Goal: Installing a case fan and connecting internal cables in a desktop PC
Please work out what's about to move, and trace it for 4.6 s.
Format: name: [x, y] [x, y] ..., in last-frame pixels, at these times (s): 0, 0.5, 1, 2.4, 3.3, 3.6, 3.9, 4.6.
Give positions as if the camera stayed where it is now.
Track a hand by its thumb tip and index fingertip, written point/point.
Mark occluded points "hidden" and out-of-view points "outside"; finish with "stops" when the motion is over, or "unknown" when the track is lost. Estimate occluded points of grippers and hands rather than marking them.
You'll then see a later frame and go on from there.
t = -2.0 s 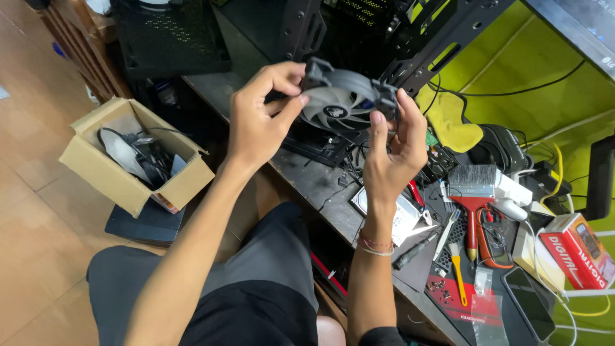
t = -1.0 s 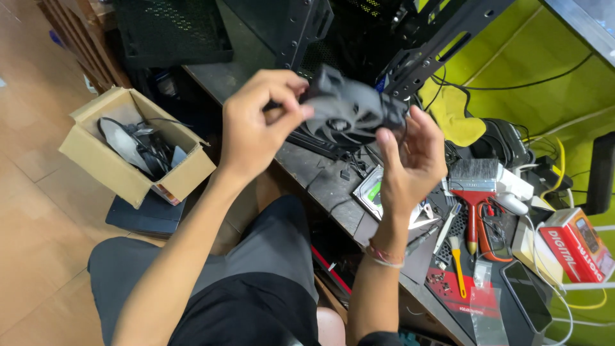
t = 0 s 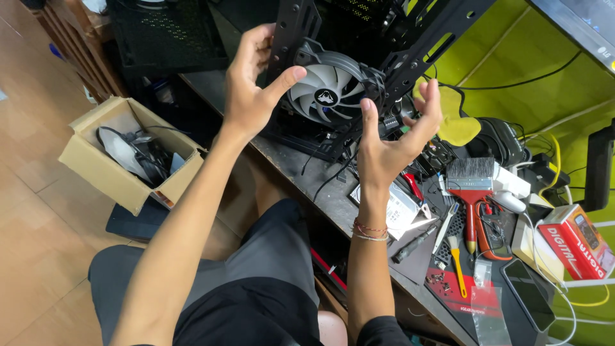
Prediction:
black case fan with white blades: [327, 94] [325, 93] [325, 93] [325, 94] [324, 94] [324, 94] [323, 95] [328, 115]
left hand: [301, 71]/[278, 29] [301, 67]/[277, 29] [301, 70]/[275, 34] [301, 71]/[275, 35] [300, 69]/[275, 35] [300, 69]/[273, 35] [300, 71]/[273, 31] [303, 78]/[294, 92]
right hand: [368, 98]/[435, 83] [366, 100]/[413, 83] [366, 101]/[411, 84] [368, 102]/[412, 85] [367, 103]/[412, 85] [367, 102]/[412, 84] [367, 103]/[411, 86] [362, 119]/[404, 99]

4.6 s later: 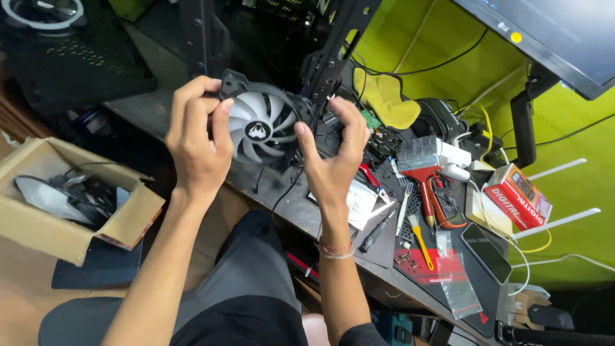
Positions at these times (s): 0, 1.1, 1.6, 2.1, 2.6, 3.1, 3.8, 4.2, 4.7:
black case fan with white blades: [259, 127] [315, 190] [321, 179] [315, 179] [308, 177] [305, 175] [324, 181] [332, 185] [342, 206]
left hand: [224, 95]/[220, 110] [310, 158]/[307, 157] [309, 149]/[301, 146] [306, 151]/[298, 149] [295, 149]/[285, 146] [280, 144]/[271, 146] [265, 153]/[310, 156] [286, 159]/[316, 151] [317, 182]/[334, 171]
right hand: [297, 124]/[332, 99] [371, 187]/[345, 203] [352, 178]/[338, 178] [351, 177]/[339, 179] [339, 182]/[332, 173] [329, 200]/[333, 172] [340, 207]/[320, 193] [346, 209]/[339, 201] [382, 230]/[357, 227]

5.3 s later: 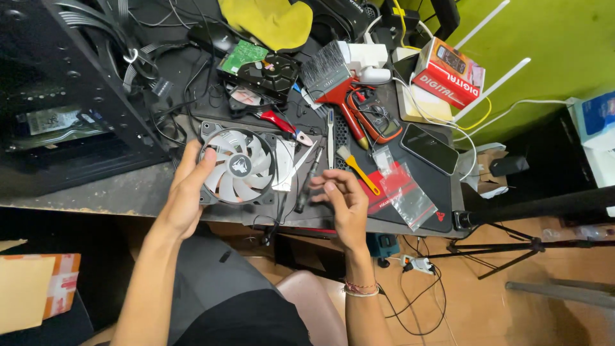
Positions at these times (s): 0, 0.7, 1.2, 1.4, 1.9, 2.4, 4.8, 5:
black case fan with white blades: [238, 165] [258, 159] stops
left hand: [209, 148]/[218, 141] [241, 143]/[236, 122] [252, 144]/[243, 123] [255, 142]/[248, 123] [257, 135]/[254, 134] [260, 132]/[259, 134] unknown
right hand: [328, 182]/[324, 172] [325, 177]/[321, 186] [319, 177]/[316, 185] [318, 177]/[316, 186] [316, 178]/[314, 187] [317, 177]/[315, 186] [323, 189]/[328, 183] [321, 193]/[328, 182]

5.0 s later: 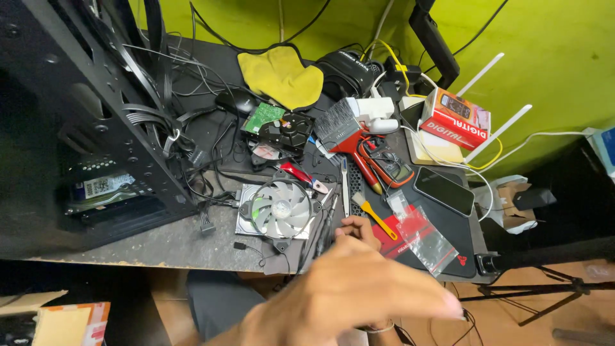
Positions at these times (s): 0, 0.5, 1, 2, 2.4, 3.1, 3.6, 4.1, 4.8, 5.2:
black-handled screwdriver: [325, 230] [325, 230] [325, 230] [326, 223] [352, 233] [373, 251] [396, 262] [392, 262] [388, 259] [387, 258]
left hand: outside/[443, 314] [328, 229]/[336, 226] [336, 237]/[343, 231] [295, 239]/[293, 220] [326, 235]/[328, 226] [345, 203]/[345, 207] [359, 236]/[360, 231] [351, 253]/[345, 246] [342, 223]/[338, 223] [352, 225]/[347, 227]
right hand: [338, 235]/[345, 224] [340, 229]/[339, 230] [343, 227]/[343, 229] [325, 223]/[331, 211] [364, 234]/[358, 219] [372, 238]/[368, 224] [397, 246]/[389, 233] [396, 248]/[388, 235] [392, 249]/[385, 234] [390, 248]/[384, 234]

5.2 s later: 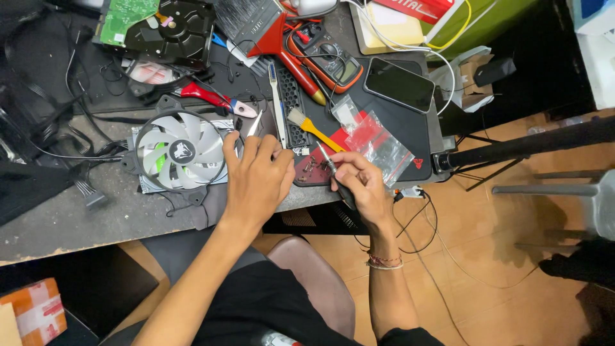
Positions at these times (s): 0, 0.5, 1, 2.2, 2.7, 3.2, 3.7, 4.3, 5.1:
black case fan with white blades: [181, 151] [181, 151] [181, 151] [181, 151] [181, 151] [181, 151] [181, 151] [181, 151] [151, 168]
black-handled screwdriver: [339, 180] [330, 189] [300, 205] [268, 216] [265, 213] [244, 215] [246, 211] [201, 229] [27, 315]
small screw: hidden hidden [262, 182] [229, 193] [225, 195] [219, 175] [220, 169] [134, 201] outside
left hand: [288, 158]/[282, 162] [286, 163]/[285, 162] [256, 185]/[262, 182] [219, 193]/[234, 186] [217, 191]/[226, 186] [230, 202]/[234, 185] [177, 192]/[155, 180] [197, 212]/[195, 217] [7, 304]/[39, 300]
right hand: [339, 173]/[331, 158] [329, 184]/[321, 166] [303, 208]/[292, 188] [271, 224]/[266, 198] [263, 222]/[261, 196] [243, 226]/[244, 196] [242, 221]/[244, 192] [199, 249]/[196, 209] [83, 240]/[88, 123]

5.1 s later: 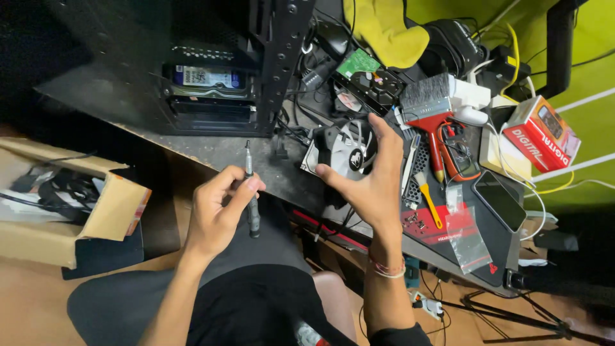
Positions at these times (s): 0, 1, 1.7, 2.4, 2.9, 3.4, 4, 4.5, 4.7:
black case fan with white blades: [348, 154] [152, 71] outside outside outside [380, 212] [372, 163] stops
black-handled screwdriver: [252, 194] hidden outside hidden hidden [312, 177] [339, 146] [343, 142] [343, 141]
small screw: [248, 143] outside outside hidden hidden hidden hidden hidden hidden
right hand: [317, 170]/[372, 112] outside unknown

